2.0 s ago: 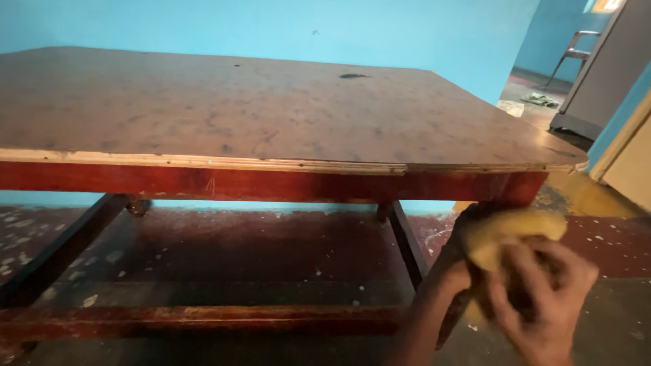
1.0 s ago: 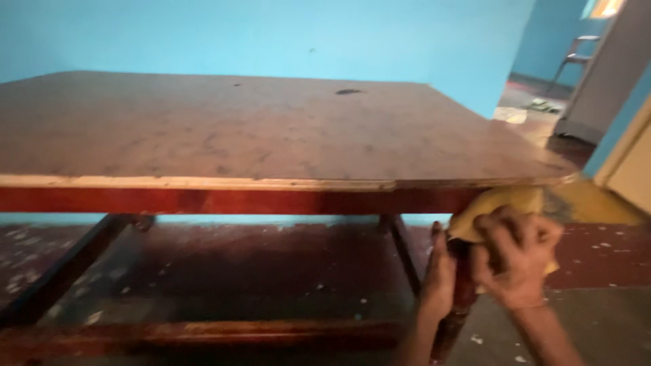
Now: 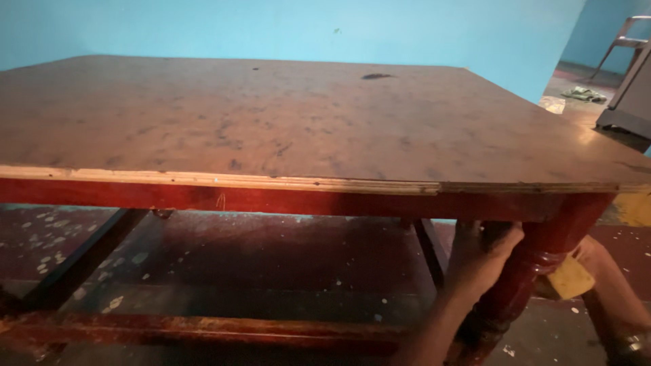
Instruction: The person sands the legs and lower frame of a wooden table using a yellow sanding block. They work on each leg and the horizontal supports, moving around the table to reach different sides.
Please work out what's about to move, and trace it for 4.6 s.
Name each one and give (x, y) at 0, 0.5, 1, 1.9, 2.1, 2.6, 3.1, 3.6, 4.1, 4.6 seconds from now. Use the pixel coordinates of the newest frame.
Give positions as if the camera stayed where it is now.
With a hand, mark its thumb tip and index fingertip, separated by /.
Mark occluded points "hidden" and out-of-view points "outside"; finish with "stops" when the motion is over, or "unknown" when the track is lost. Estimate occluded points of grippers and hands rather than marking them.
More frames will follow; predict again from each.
yellow sanding pad: (568, 277) (517, 258) (546, 287) (498, 252) (501, 242) (505, 237) (500, 263) (646, 296) (522, 272) (525, 275)
left hand: (521, 224)/(494, 207) (488, 259)/(492, 253) (565, 290)/(519, 246) (528, 291)/(513, 251) (516, 257)/(524, 245) (527, 264)/(513, 232) (544, 350)/(531, 292) (552, 272)/(514, 255) (635, 248)/(603, 220) (637, 250)/(609, 212)
right hand: (554, 208)/(537, 211) (569, 222)/(543, 223) (557, 232)/(533, 226) (588, 245)/(549, 231) (582, 240)/(540, 228) (575, 242)/(541, 224) (523, 291)/(577, 252) (619, 310)/outside (520, 263)/(575, 235) (524, 247)/(553, 227)

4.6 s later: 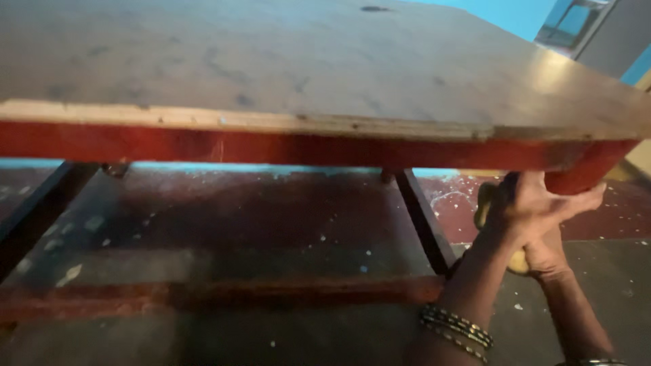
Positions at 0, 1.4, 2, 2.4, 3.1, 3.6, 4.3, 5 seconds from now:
yellow sanding pad: (498, 224) (522, 242) (499, 258) (498, 261) (472, 313) (502, 261) (468, 260) (471, 237)
left hand: (611, 196)/(588, 162) (589, 189)/(568, 169) (581, 196)/(549, 167) (563, 205)/(535, 186) (565, 198)/(533, 182) (572, 204)/(531, 176) (480, 216)/(473, 212) (504, 172)/(502, 174)
right hand: (502, 199)/(525, 179) (474, 247)/(537, 229) (473, 254)/(499, 234) (460, 257)/(513, 240) (472, 283)/(487, 267) (529, 226)/(532, 205) (474, 273)/(492, 246) (468, 270)/(488, 240)

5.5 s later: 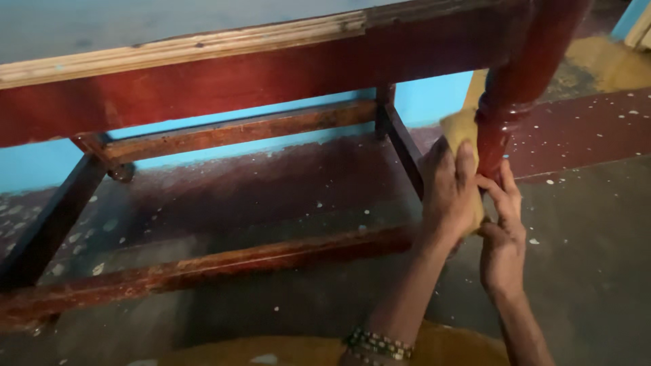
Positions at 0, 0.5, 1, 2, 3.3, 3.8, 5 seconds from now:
yellow sanding pad: (466, 163) (467, 179) (463, 233) (482, 219) (493, 253) (489, 252) (470, 262)
left hand: (467, 143)/(468, 137) (458, 138)/(459, 135) (446, 200)/(444, 190) (510, 178)/(453, 147) (509, 173)/(487, 157) (512, 171)/(487, 157) (501, 191)/(476, 176)
right hand: (485, 227)/(479, 182) (454, 233)/(474, 200) (478, 249)/(479, 240) (458, 231)/(510, 211) (467, 229)/(463, 208) (483, 242)/(483, 228) (475, 221)/(468, 211)

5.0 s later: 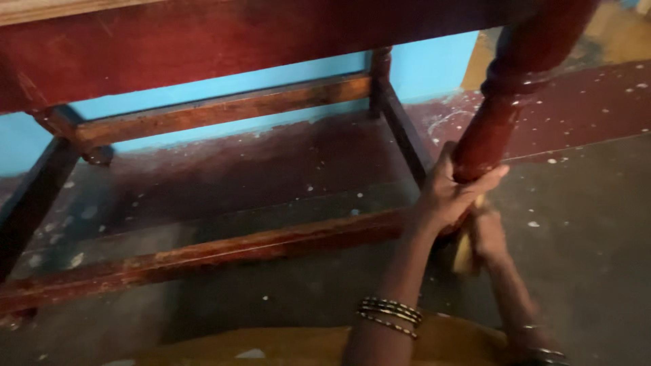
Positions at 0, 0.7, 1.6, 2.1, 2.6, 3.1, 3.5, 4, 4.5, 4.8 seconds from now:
yellow sanding pad: (466, 244) (469, 223) (457, 256) (484, 246) (472, 273) (465, 236) (460, 274) (462, 245) (455, 255) (481, 220)
left hand: (502, 171)/(476, 155) (504, 173)/(473, 156) (506, 172)/(478, 158) (509, 169)/(480, 160) (507, 176)/(482, 161) (509, 167)/(482, 154) (506, 173)/(478, 160) (508, 167)/(478, 155) (512, 172)/(487, 173) (493, 178)/(461, 154)
right hand: (472, 202)/(464, 192) (437, 220)/(458, 202) (442, 244)/(453, 214) (469, 245)/(486, 229) (441, 239)/(440, 218) (424, 240)/(461, 235) (426, 238)/(435, 218) (438, 239)/(463, 231) (481, 193)/(464, 191) (464, 215)/(471, 205)

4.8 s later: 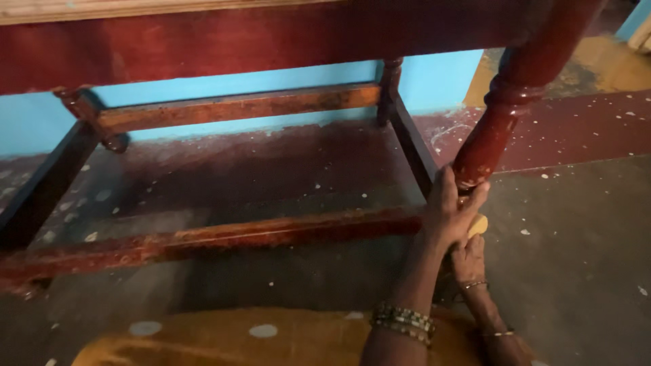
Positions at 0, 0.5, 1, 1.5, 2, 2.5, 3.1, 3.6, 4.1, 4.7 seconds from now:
yellow sanding pad: (475, 228) (463, 198) (446, 225) (436, 221) (407, 247) (410, 251) (431, 267) (423, 272) (430, 282) (420, 271)
left hand: (489, 187)/(460, 163) (429, 180)/(417, 165) (446, 234)/(422, 214) (458, 233)/(447, 222) (413, 245)/(382, 254) (404, 246)/(373, 253) (432, 251)/(392, 241) (415, 240)/(402, 228) (421, 261)/(409, 240) (405, 243)/(392, 228)
right hand: (460, 221)/(467, 213) (438, 222)/(451, 197) (441, 227)/(451, 217) (449, 241)/(450, 235) (427, 255)/(432, 245) (426, 268)/(432, 243) (444, 286)/(434, 249) (452, 239)/(455, 220) (445, 235)/(451, 213) (442, 237)/(448, 211)

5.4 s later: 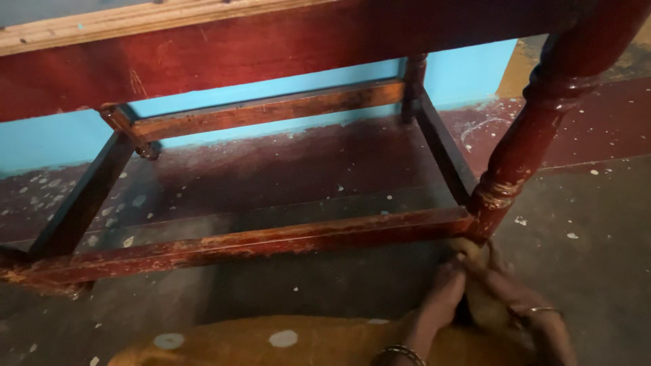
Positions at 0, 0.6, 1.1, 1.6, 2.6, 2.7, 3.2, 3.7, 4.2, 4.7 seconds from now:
yellow sanding pad: (480, 285) (486, 269) (521, 228) (514, 192) (542, 164) (530, 186) (541, 129) (623, 53) (562, 150) (557, 171)
left hand: (464, 275)/(477, 256) (515, 212)/(497, 184) (514, 197)/(495, 166) (502, 190)/(444, 154) (492, 185)/(485, 169) (495, 183)/(489, 168) (497, 181)/(495, 165) (539, 103)/(523, 70) (584, 89)/(530, 41) (588, 97)/(541, 43)
right hand: (471, 259)/(489, 232) (482, 239)/(481, 224) (526, 210)/(527, 187) (493, 145)/(486, 156) (580, 141)/(578, 121) (560, 171)/(558, 155) (553, 120)/(608, 91) outside (619, 82)/(595, 82) (592, 84)/(564, 90)

